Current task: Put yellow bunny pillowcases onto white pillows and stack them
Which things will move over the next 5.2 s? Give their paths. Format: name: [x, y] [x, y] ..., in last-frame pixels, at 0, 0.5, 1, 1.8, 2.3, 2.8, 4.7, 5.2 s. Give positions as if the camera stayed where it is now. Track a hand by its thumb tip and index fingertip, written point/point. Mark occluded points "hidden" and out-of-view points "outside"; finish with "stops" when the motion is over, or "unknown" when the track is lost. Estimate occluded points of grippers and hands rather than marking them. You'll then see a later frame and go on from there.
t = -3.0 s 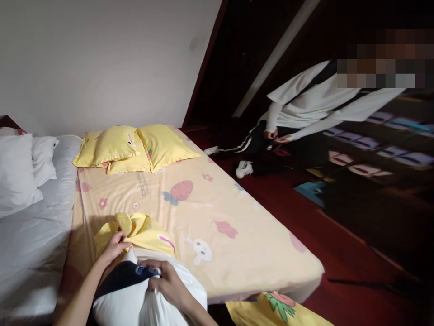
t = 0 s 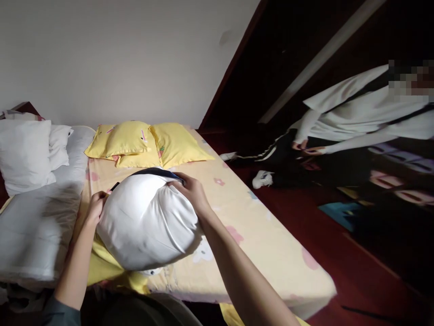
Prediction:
white pillow with navy stripe: [149, 220] [165, 242] [173, 246] [176, 230] [171, 234] [162, 235] [151, 252] [165, 199]
yellow bunny pillowcase: [112, 267] [107, 227] [111, 221] [120, 214] [114, 220] [115, 221] [98, 232] [106, 215]
left hand: [110, 196]/[109, 199] [146, 215]/[148, 210] [126, 220]/[128, 216] [148, 212]/[151, 210] [135, 225]/[137, 219] [144, 214]/[146, 212] [126, 267]/[127, 268] [145, 245]/[148, 248]
right hand: [171, 182]/[167, 174] [195, 237]/[193, 236] [209, 237]/[208, 232] [142, 222]/[136, 220] [154, 226]/[150, 216] [174, 234]/[175, 233] unknown

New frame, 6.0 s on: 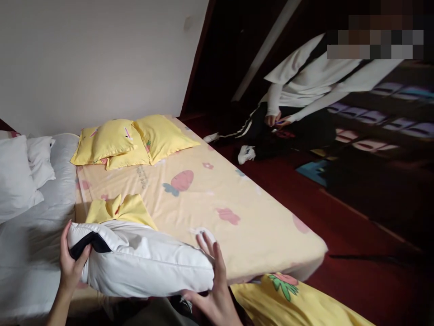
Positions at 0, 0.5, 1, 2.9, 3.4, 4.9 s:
white pillow with navy stripe: [139, 261] [124, 255] [123, 253] [122, 236] [126, 218] [122, 232]
yellow bunny pillowcase: [121, 211] [121, 211] [121, 211] hidden [113, 194] [116, 224]
left hand: [88, 241]/[70, 222] [101, 258]/[90, 243] [101, 257]/[91, 241] unknown
right hand: [184, 285]/[213, 240] [115, 271]/[106, 236] [109, 273]/[99, 242] [119, 250]/[113, 234] [124, 223]/[120, 213] [110, 233]/[110, 231]

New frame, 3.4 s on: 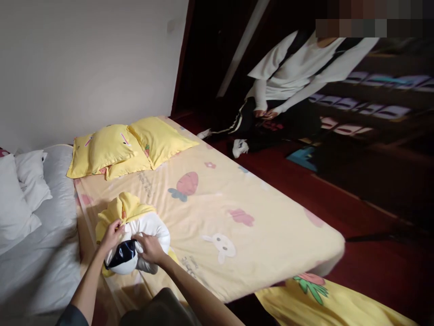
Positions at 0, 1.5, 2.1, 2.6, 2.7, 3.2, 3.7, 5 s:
white pillow with navy stripe: [139, 243] [137, 262] [137, 256] [136, 262] [135, 266] [139, 271] [133, 272] [125, 254]
yellow bunny pillowcase: [121, 216] [129, 251] [124, 247] [125, 241] [123, 240] [125, 241] [127, 235] [141, 265]
left hand: [126, 225]/[121, 231] [120, 259]/[124, 264] [110, 267]/[112, 262] [108, 266]/[112, 260] [107, 269]/[111, 259] [122, 257]/[122, 255] [115, 249]/[118, 254] [115, 239]/[119, 234]
right hand: [138, 250]/[131, 237] [122, 264]/[122, 260] [125, 270]/[120, 255] [129, 276]/[121, 250] [136, 267]/[128, 243] [133, 262]/[129, 255] [140, 290]/[128, 264] [119, 273]/[115, 247]

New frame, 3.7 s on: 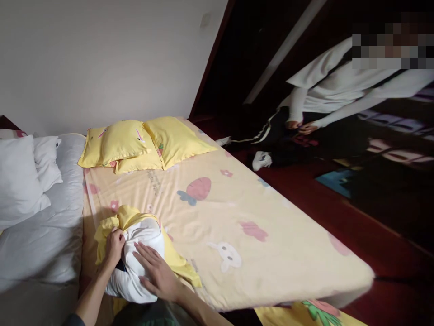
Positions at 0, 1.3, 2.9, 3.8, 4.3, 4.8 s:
white pillow with navy stripe: [137, 259] [129, 243] hidden [144, 251] [139, 248] [145, 254]
yellow bunny pillowcase: [132, 226] [142, 256] hidden hidden [169, 238] [168, 240]
left hand: [120, 236]/[122, 242] [121, 227]/[124, 224] unknown
right hand: [142, 277]/[132, 251] [121, 259]/[120, 235] [190, 234]/[184, 224] [135, 251]/[129, 245] [133, 247]/[126, 236] [136, 236]/[131, 233]

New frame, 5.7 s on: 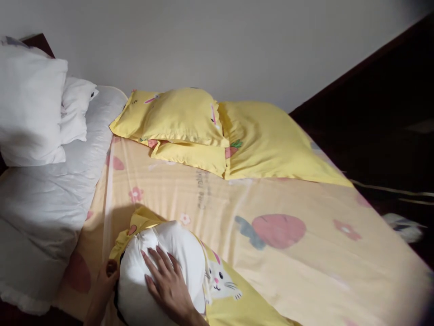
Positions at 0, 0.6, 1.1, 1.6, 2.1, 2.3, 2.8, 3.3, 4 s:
white pillow with navy stripe: [161, 273] [165, 276] [173, 282] [166, 273] [174, 272] [171, 269] [168, 290] [162, 291] [151, 295]
yellow bunny pillowcase: [220, 290] [224, 299] [230, 317] [222, 312] [227, 324] [224, 321] [221, 309] [227, 311] [209, 301]
left hand: [120, 266]/[117, 264] [128, 272]/[123, 268] [135, 280]/[133, 275] [125, 283]/[121, 277] [140, 292]/[133, 282] [140, 290]/[137, 290] outside [104, 277]/[107, 278] [97, 294]/[96, 297]
right hand: [149, 274]/[141, 252] [150, 273]/[140, 250] outside/[137, 284] [130, 316]/[121, 278] [149, 300]/[140, 267] [148, 297]/[137, 268] [158, 280]/[148, 264] [141, 305]/[137, 271] [148, 244]/[148, 237]

